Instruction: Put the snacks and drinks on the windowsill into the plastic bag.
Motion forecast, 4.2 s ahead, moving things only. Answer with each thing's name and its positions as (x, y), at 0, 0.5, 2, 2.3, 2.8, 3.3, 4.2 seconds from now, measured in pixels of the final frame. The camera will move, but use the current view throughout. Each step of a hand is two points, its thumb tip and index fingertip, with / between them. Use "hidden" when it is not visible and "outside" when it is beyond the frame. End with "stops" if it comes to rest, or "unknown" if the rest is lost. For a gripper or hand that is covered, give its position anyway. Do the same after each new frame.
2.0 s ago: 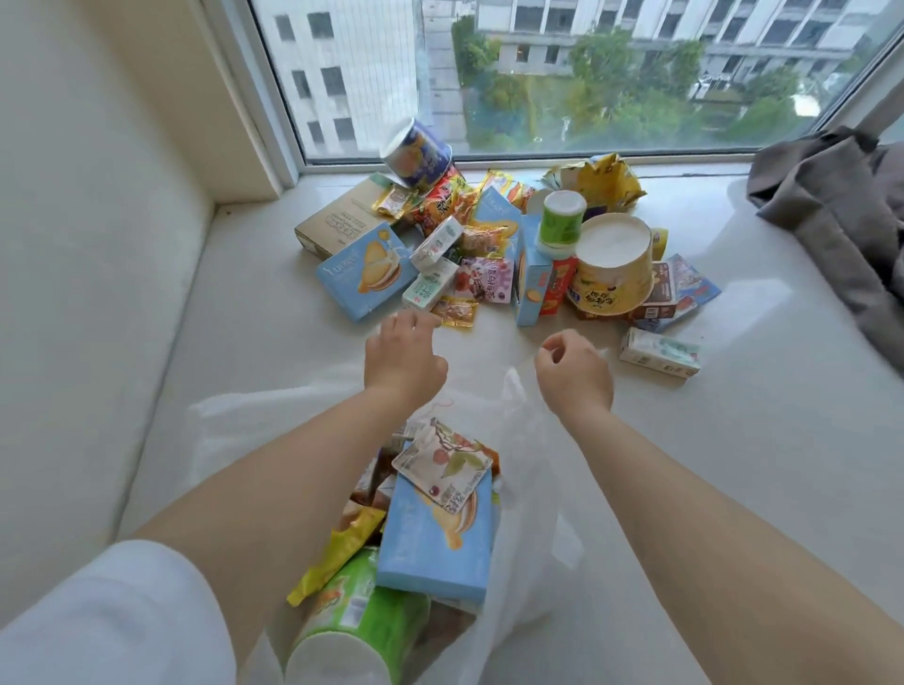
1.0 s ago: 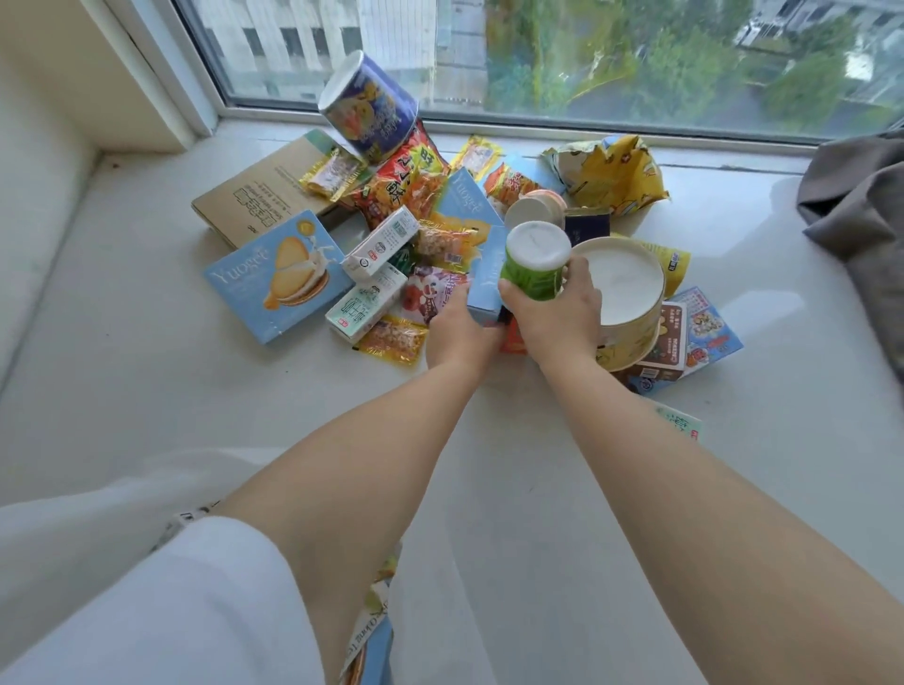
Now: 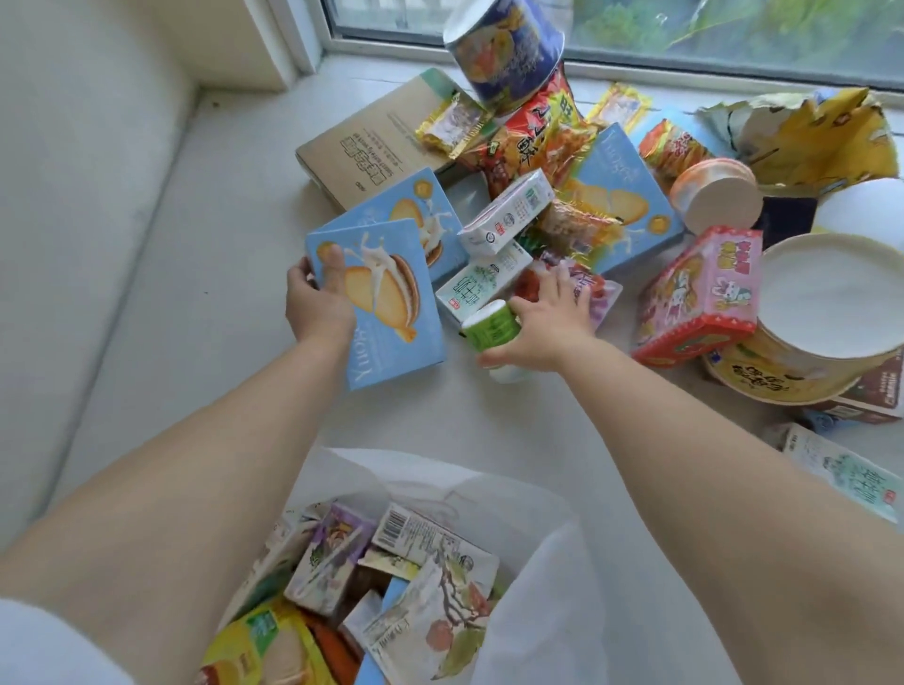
light blue Yuogee biscuit box: (379, 302) (389, 306) (378, 324) (297, 344) (172, 673) (258, 682) outside
small green cup with white lid: (493, 332) (481, 363) (509, 363) (498, 337) (400, 533) (346, 594) (348, 561)
pink-purple snack packet: (579, 290) (546, 326) hidden hidden hidden hidden (306, 551)
small yellow-orange snack packet: (498, 329) (477, 322) (516, 323) (511, 284) (382, 501) (312, 596) hidden
left hand: (330, 242)/(324, 259) (343, 250)/(336, 268) (325, 262)/(316, 280) (216, 271)/(215, 277) (37, 588)/(69, 547) (202, 625)/(145, 573) outside/(243, 665)
right hand: (472, 355)/(499, 300) (472, 387)/(481, 327) (492, 394)/(515, 334) (459, 394)/(512, 316) outside/(376, 547) outside/(312, 596) (268, 641)/(328, 542)

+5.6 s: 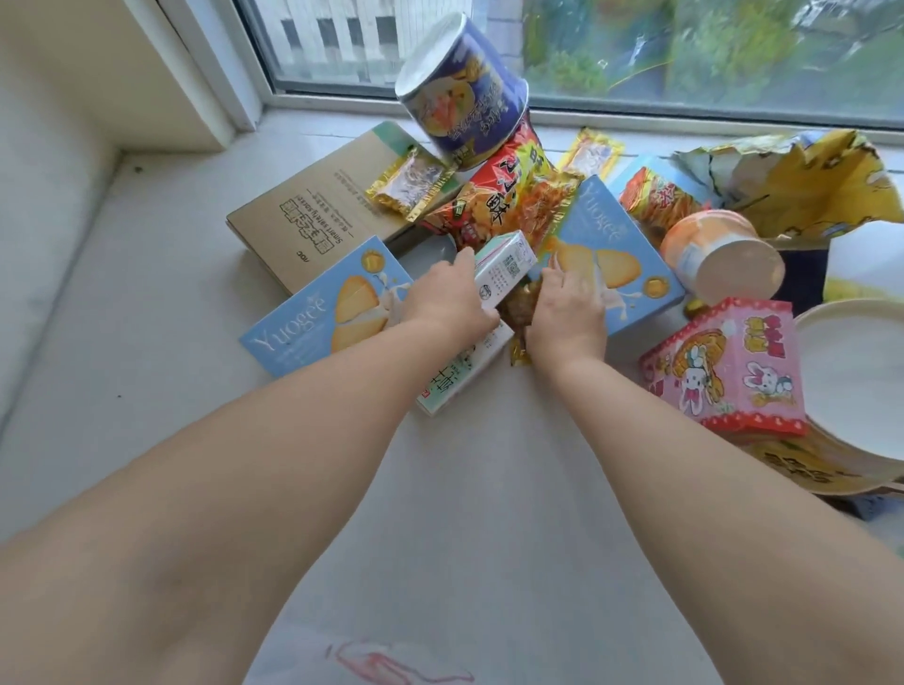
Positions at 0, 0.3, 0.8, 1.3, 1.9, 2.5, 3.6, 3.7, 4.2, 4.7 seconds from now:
white plastic bag: (381, 660) (381, 660) (381, 660) (381, 660) (381, 660) (381, 660) (381, 660) (381, 660) (381, 660) (354, 683)
white and green milk carton: (501, 268) (448, 266) (475, 326) (416, 311) (410, 345) (408, 373) outside outside outside outside
white and green milk carton: (463, 367) (463, 367) (483, 345) (429, 324) (423, 362) (421, 391) outside outside outside outside
bunch of small orange and green snack packets: (523, 314) (542, 313) (522, 284) (481, 308) (529, 396) (511, 472) outside outside outside outside
left hand: (492, 301)/(466, 250) (454, 313)/(425, 269) (456, 367)/(441, 305) (400, 346)/(377, 297) (394, 392)/(367, 323) (394, 420)/(364, 353) outside outside outside outside
right hand: (550, 299)/(550, 269) (573, 313)/(577, 301) (540, 308)/(537, 286) (485, 301)/(474, 267) (523, 413)/(516, 378) (512, 484)/(515, 453) outside outside outside outside

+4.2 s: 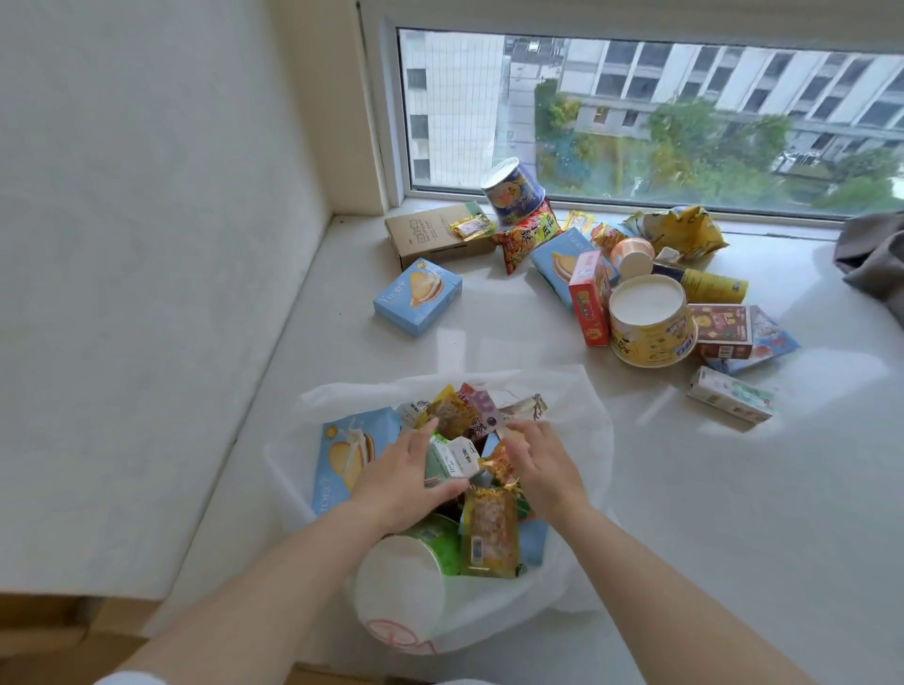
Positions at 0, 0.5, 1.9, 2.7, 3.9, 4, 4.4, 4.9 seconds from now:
white plastic bag: (445, 508) (440, 504) (486, 530) stops
white and green milk carton: (455, 458) (420, 461) (491, 481) stops
white and green milk carton: (441, 466) (398, 484) (462, 526) stops
bunch of small orange and green snack packets: (492, 508) (537, 494) stops
pink rabbit snack box: (589, 297) (589, 297) (589, 297) (599, 288) (568, 262) (546, 266) (433, 371) (432, 428)
yellow instant noodle bowl: (651, 319) (651, 319) (651, 319) (649, 318) (627, 304) (616, 303) (559, 338) (514, 402)
left hand: (465, 476)/(436, 413) (515, 519)/(521, 460) (589, 337)/(585, 310) (603, 282)/(573, 256) (537, 279)/(513, 271) (515, 284)/(492, 276) (394, 403)/(378, 395) (446, 449)/(432, 468)
right hand: (497, 434)/(501, 423) (590, 477)/(584, 480) (656, 368)/(660, 371) (661, 309)/(712, 330) (649, 305)/(651, 308) (646, 307)/(641, 308) (594, 337)/(588, 333) (537, 382)/(548, 377)

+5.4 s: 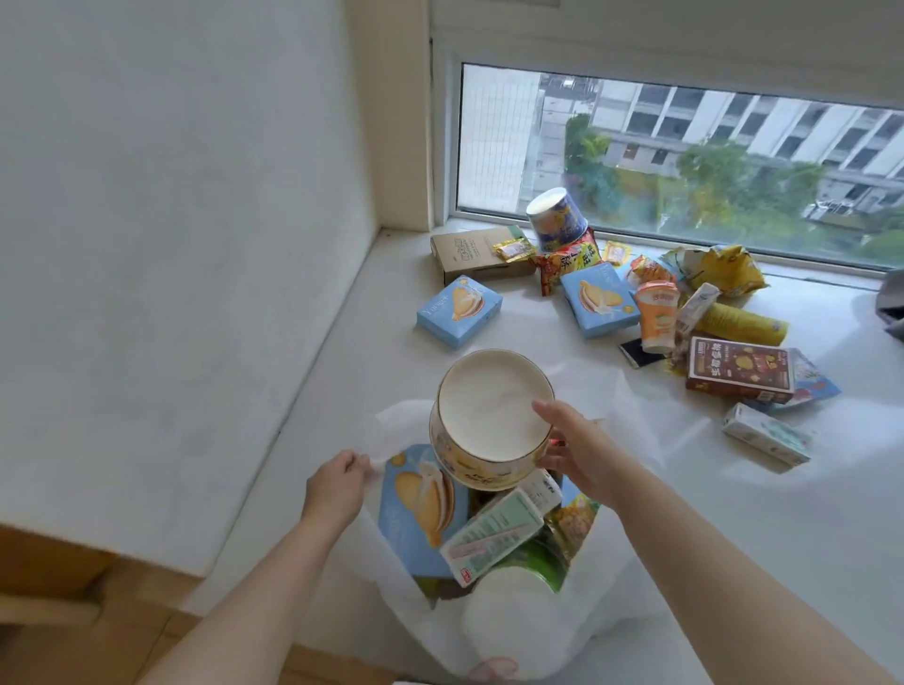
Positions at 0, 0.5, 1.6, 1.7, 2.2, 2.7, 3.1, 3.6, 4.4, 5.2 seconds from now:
white plastic bag: (494, 537) (500, 523) (503, 533) (508, 527) (521, 466) (530, 426) (516, 456) (487, 482) (515, 498) (515, 498)
pink rabbit snack box: (527, 416) (566, 400) stops
yellow instant noodle bowl: (493, 418) (495, 453) (500, 417) stops
orange milk tea cup: (657, 315) (657, 315) (657, 315) (657, 315) (657, 315) (657, 315) (657, 315) (657, 315) (646, 317) (624, 337)
brown bear biscuit box: (740, 369) (740, 369) (740, 369) (740, 369) (740, 369) (740, 369) (740, 369) (740, 369) (730, 369) (711, 399)
left hand: (360, 458)/(360, 485) (378, 407)/(376, 431) (430, 410)/(405, 425) (431, 407)/(411, 434) (340, 336)/(351, 355) (354, 282)/(369, 303) (396, 321)/(393, 346) (552, 356)/(554, 315) (680, 339)/(660, 325) (659, 354)/(627, 350)
right hand: (523, 404)/(522, 406) (511, 428)/(527, 403) (646, 469)/(641, 469) (664, 458)/(655, 466) (798, 403)/(781, 407) (822, 368)/(804, 366) (728, 392)/(718, 397) (643, 411)/(626, 389) (741, 371)/(751, 349) (714, 390)/(725, 361)

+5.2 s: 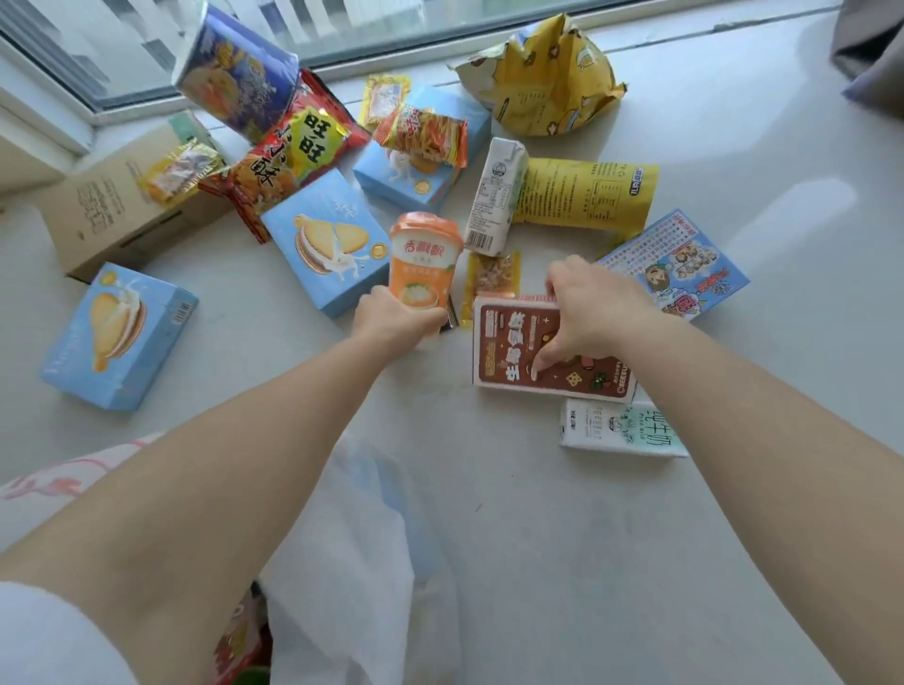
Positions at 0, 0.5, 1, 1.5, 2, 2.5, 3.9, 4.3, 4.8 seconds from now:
white plastic bag: (325, 565) (325, 565) (325, 565) (325, 565) (325, 565) (325, 565) (306, 574) (301, 588) (302, 570)
orange milk tea cup: (422, 264) (430, 266) (425, 279) (384, 314) hidden outside outside stops
brown bear biscuit box: (551, 349) (509, 354) (512, 388) (483, 446) (285, 523) outside outside outside outside
small yellow snack packet: (490, 278) (485, 278) (451, 340) (439, 354) (266, 182) outside (212, 604) hidden hidden
dark navy flat packet: (449, 316) hidden hidden hidden (113, 264) hidden hidden hidden hidden
left hand: (447, 308)/(409, 304) (435, 319)/(395, 267) (445, 331)/(405, 296) (428, 362)/(406, 339) outside outside outside/(31, 680) outside/(30, 543) (73, 542)/(85, 447)
right hand: (525, 369)/(550, 293) (475, 373)/(474, 298) (458, 389)/(493, 335) (427, 428)/(472, 385) (106, 492)/(261, 377) unknown

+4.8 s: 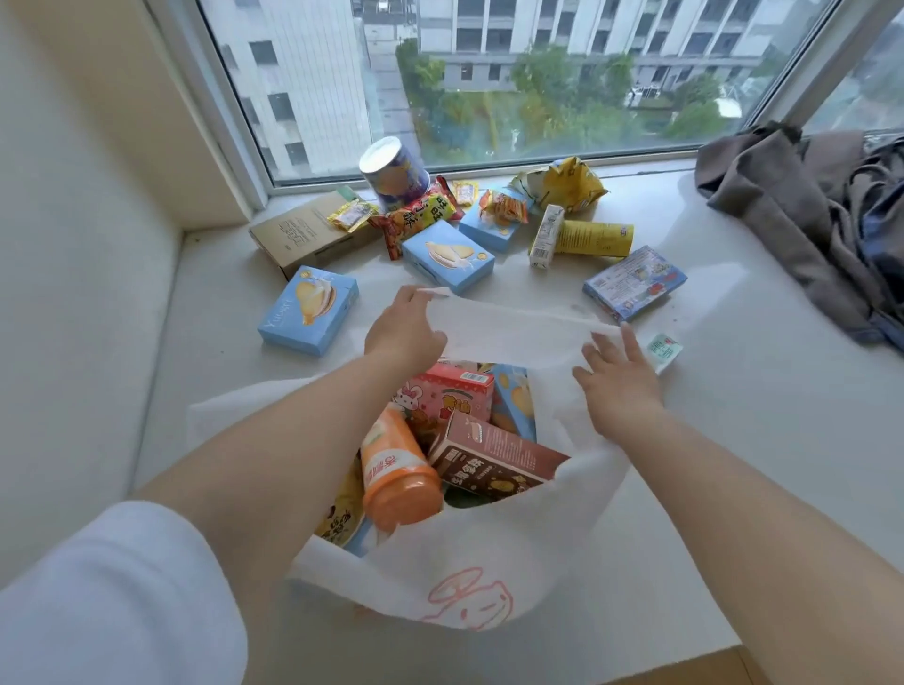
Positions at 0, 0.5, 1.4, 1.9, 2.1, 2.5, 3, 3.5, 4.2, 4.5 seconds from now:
white plastic bag: (438, 473) (447, 494) stops
flat blue cartoon snack box: (636, 282) (636, 282) (642, 281) (623, 243) (598, 216) (485, 302) (397, 392) (419, 410) (437, 449) (419, 444)
white and green milk carton: (660, 353) (660, 353) (642, 340) (663, 332) (663, 302) (603, 312) (527, 397) (536, 407) (525, 410) (507, 387)
left hand: (438, 328)/(432, 294) (585, 309)/(575, 299) (635, 319)/(614, 269) (625, 285)/(584, 232) (605, 272)/(554, 202) (487, 399)/(436, 284) (380, 468)/(364, 367) (392, 468)/(413, 377) (409, 514)/(418, 419) (401, 388)/(392, 373)
right hand: (591, 388)/(572, 362) (645, 355)/(627, 337) (632, 355)/(640, 333) (641, 319)/(652, 321) (649, 278)/(646, 293) (590, 280)/(593, 288) (508, 383)/(536, 369) (520, 387)/(551, 380) (505, 406)/(529, 393) (492, 393)/(513, 362)

